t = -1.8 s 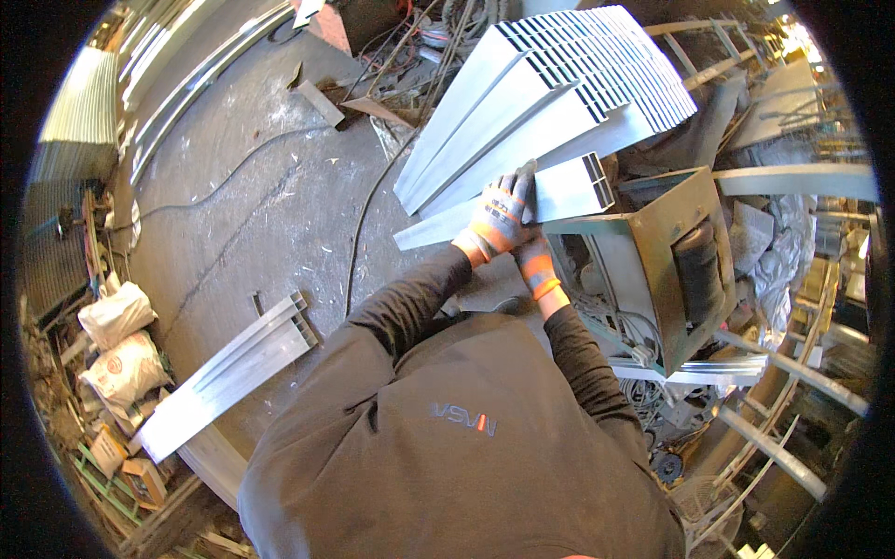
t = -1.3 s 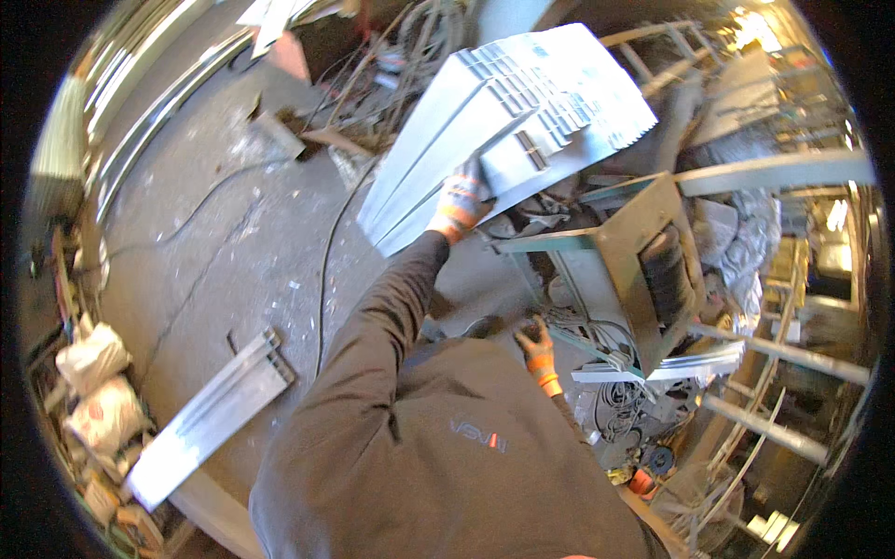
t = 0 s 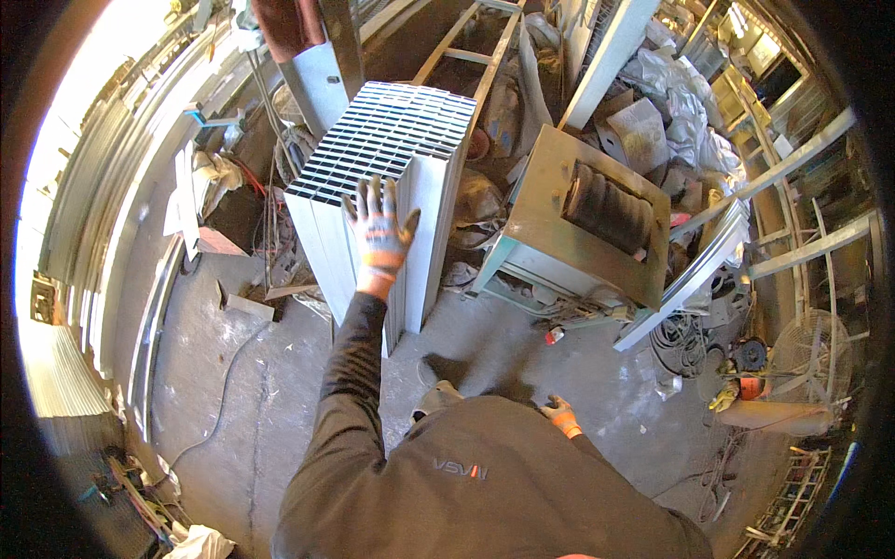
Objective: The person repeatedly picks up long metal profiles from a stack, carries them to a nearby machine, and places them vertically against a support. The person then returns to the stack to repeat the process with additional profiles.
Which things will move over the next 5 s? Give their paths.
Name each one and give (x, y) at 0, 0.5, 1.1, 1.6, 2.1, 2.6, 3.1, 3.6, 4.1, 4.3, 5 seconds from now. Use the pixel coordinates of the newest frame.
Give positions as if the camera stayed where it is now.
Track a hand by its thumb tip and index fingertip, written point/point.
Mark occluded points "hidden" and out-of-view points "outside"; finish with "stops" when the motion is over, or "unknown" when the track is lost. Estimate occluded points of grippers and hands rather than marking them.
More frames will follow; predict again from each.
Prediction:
hollow rectangular aluminium profile: hidden (690, 284) (690, 284) (691, 273) (696, 282) (702, 298) (691, 278) (688, 272) (687, 275) (688, 278) (699, 391)
left hand: (419, 216)/(394, 184) (610, 403)/(622, 379) (725, 314)/(732, 297) (748, 235)/(753, 225) (749, 256)/(757, 248) (763, 280)/(767, 275) (748, 240)/(750, 233) (743, 233)/(745, 228) (741, 233)/(745, 231) (741, 235)/(746, 232) (765, 348)/(773, 343)
right hand: (540, 406)/(551, 395) (584, 424)/(590, 419) (588, 480)/(589, 476) (683, 426)/(679, 427) (688, 427)/(684, 428) (704, 410)/(703, 409) (690, 418)/(685, 422) (691, 412)/(688, 415) (687, 411)/(686, 415) (686, 413)/(685, 417) (720, 373)/(732, 365)

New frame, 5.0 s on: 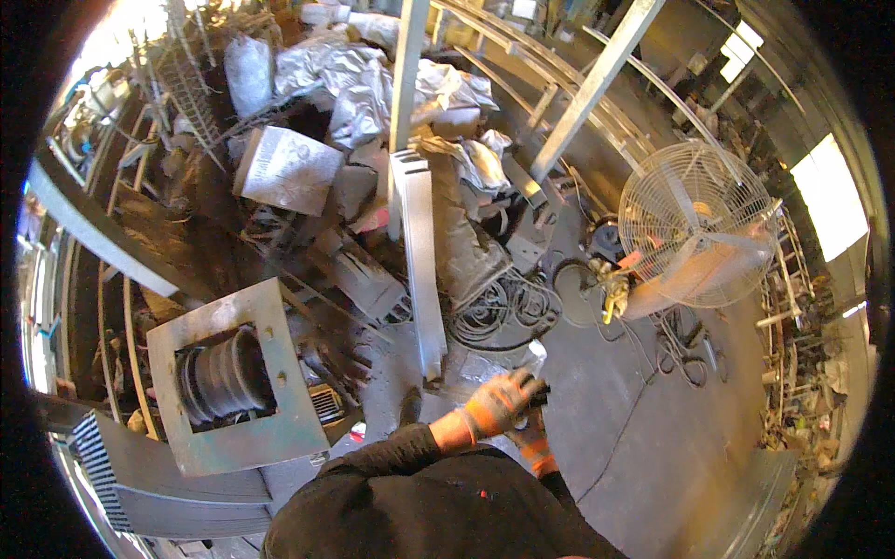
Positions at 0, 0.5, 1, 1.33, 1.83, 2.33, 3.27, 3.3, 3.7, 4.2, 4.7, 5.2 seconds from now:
hollow rectangular aluminium profile: (520, 416) (470, 480) (386, 517) (310, 547) (282, 523) (219, 439) (256, 539) (260, 544) outside (218, 458) (220, 461) outside
left hand: (525, 402)/(539, 382) (515, 534)/(482, 526) outside outside outside (251, 511)/(258, 511) outside outside outside (280, 544)/(259, 538) (294, 556)/(273, 550) outside
right hand: (501, 427)/(516, 402) (460, 456)/(449, 440) (378, 546)/(367, 523) (317, 532)/(295, 513) (257, 468)/(265, 446) (190, 368)/(194, 343) (227, 507)/(220, 486) (232, 518)/(225, 497) outside/(253, 553) (193, 389)/(192, 361) (205, 410)/(192, 382) (263, 536)/(249, 516)

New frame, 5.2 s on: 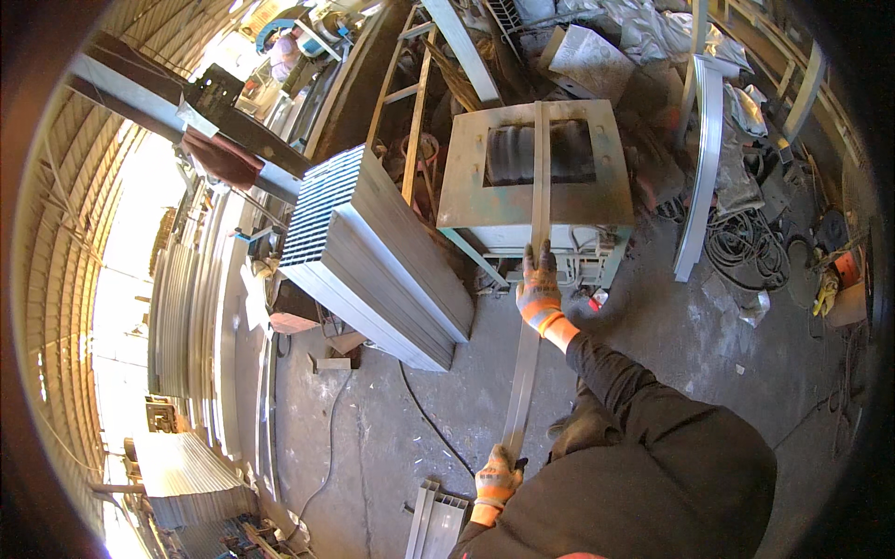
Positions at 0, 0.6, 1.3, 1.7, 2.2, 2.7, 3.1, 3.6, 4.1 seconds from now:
hollow rectangular aluminium profile: (533, 314) (523, 294) (540, 189) (531, 253) (517, 316) (524, 192) (522, 208) (508, 325) (424, 419)
left hand: (522, 465)/(503, 449) (494, 446)/(493, 437) (524, 245)/(521, 262) (507, 381)/(506, 377) (494, 486)/(486, 479) (527, 292)/(504, 286) (522, 328)/(500, 322) (493, 476)/(469, 472) (396, 546)/(377, 542)
right hand: (521, 280)/(530, 242) (529, 261)/(540, 231) (527, 135)/(532, 121) (512, 220)/(523, 193) (493, 334)/(503, 296) (517, 135)/(519, 114) (515, 159)/(514, 142) (497, 289)/(496, 272) (428, 442)/(405, 437)

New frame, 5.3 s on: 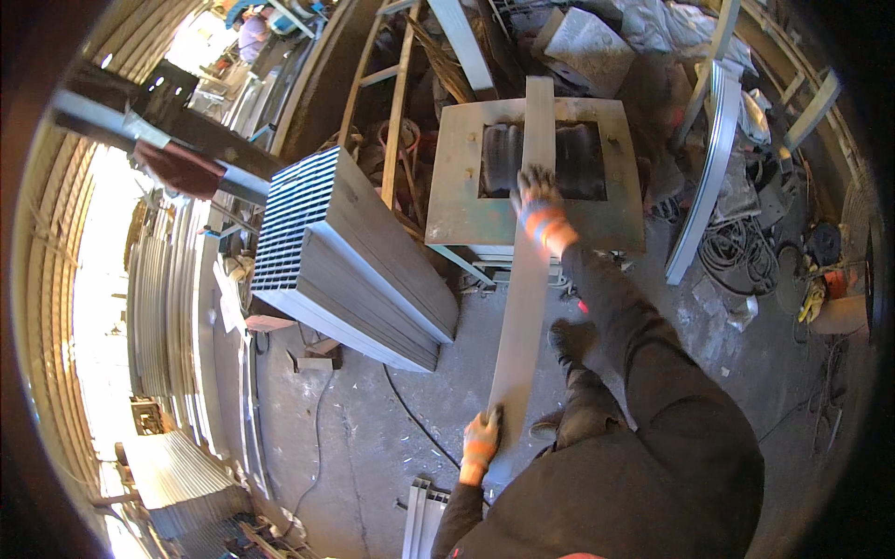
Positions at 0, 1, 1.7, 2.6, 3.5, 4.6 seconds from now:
hollow rectangular aluminium profile: (529, 273) (518, 333) (518, 283) (522, 313) (536, 239) (522, 363)
left hand: (497, 410)/(492, 415) (484, 469)/(479, 464) (509, 447)/(482, 439) (506, 477)/(488, 469) (513, 365)/(522, 350) (500, 499)/(490, 490)
right hand: (516, 196)/(525, 171) (506, 266)/(521, 237) (505, 219)/(514, 190) (516, 255)/(526, 221) (523, 159)/(529, 136) (497, 332)/(512, 295)

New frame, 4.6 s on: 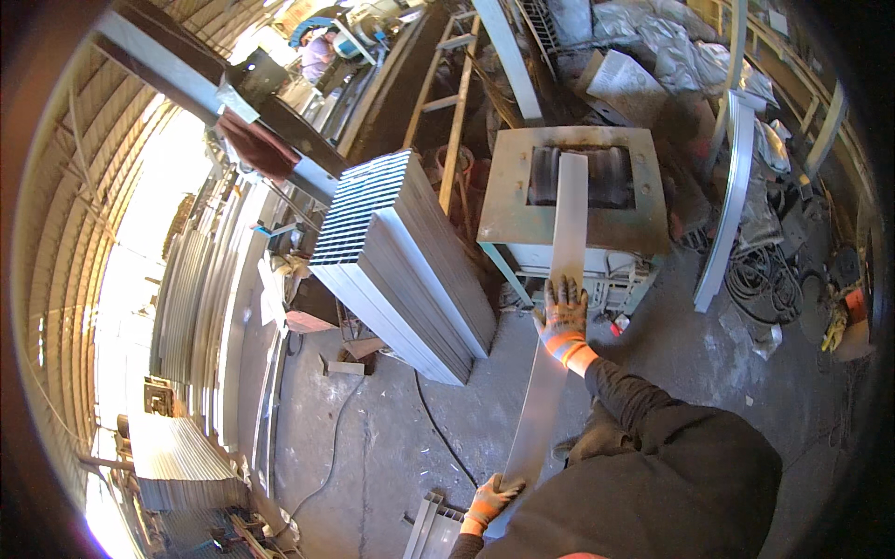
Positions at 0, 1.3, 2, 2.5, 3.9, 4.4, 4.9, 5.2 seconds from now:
hollow rectangular aluminium profile: (557, 342) (557, 285) (539, 374) (537, 386) (583, 220) (577, 236) (565, 343) (563, 350)
left hand: (522, 485)/(512, 479) (532, 437)/(515, 420) (503, 514)/(494, 504) (486, 507)/(500, 506) (572, 307)/(564, 317) (556, 354)/(550, 355) (526, 479)/(523, 475) (519, 503)/(506, 496)
right hand: (536, 312)/(552, 278) (553, 242)/(564, 213) (528, 402)/(538, 385) (552, 386)/(527, 389) (562, 170)/(576, 154) (560, 201)/(571, 175) (544, 324)/(562, 290) (538, 348)/(563, 307)

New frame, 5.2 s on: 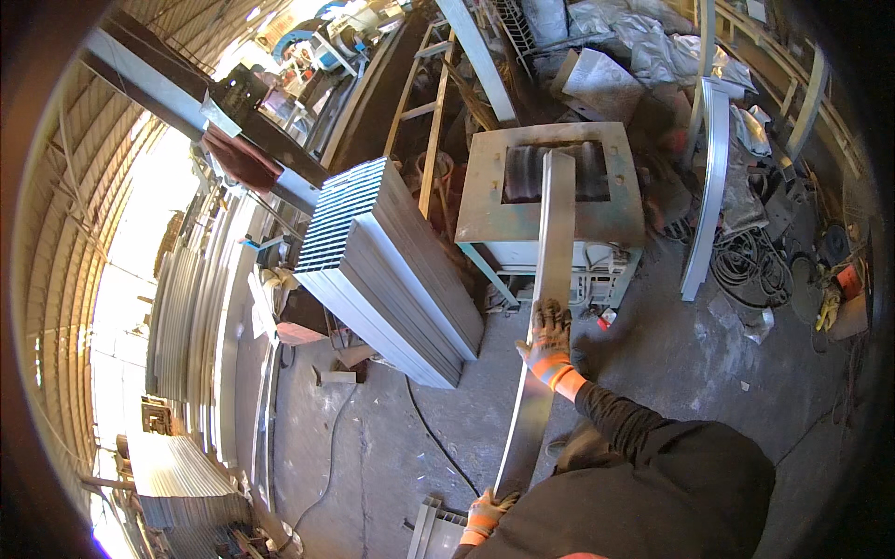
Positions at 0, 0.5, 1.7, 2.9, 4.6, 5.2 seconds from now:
hollow rectangular aluminium profile: (544, 342) (542, 268) (542, 316) (311, 340) (548, 294) (540, 275)
left hand: (512, 498)/(498, 492) (528, 397)/(527, 397) (506, 458)/(504, 454) (428, 516)/(384, 513) (520, 434)/(516, 432) (521, 444)/(504, 434)
right hand: (518, 340)/(540, 299) (547, 226)/(554, 206) (520, 302)/(526, 277) (324, 322)/(310, 297) (528, 259)/(546, 227) (530, 255)/(544, 222)

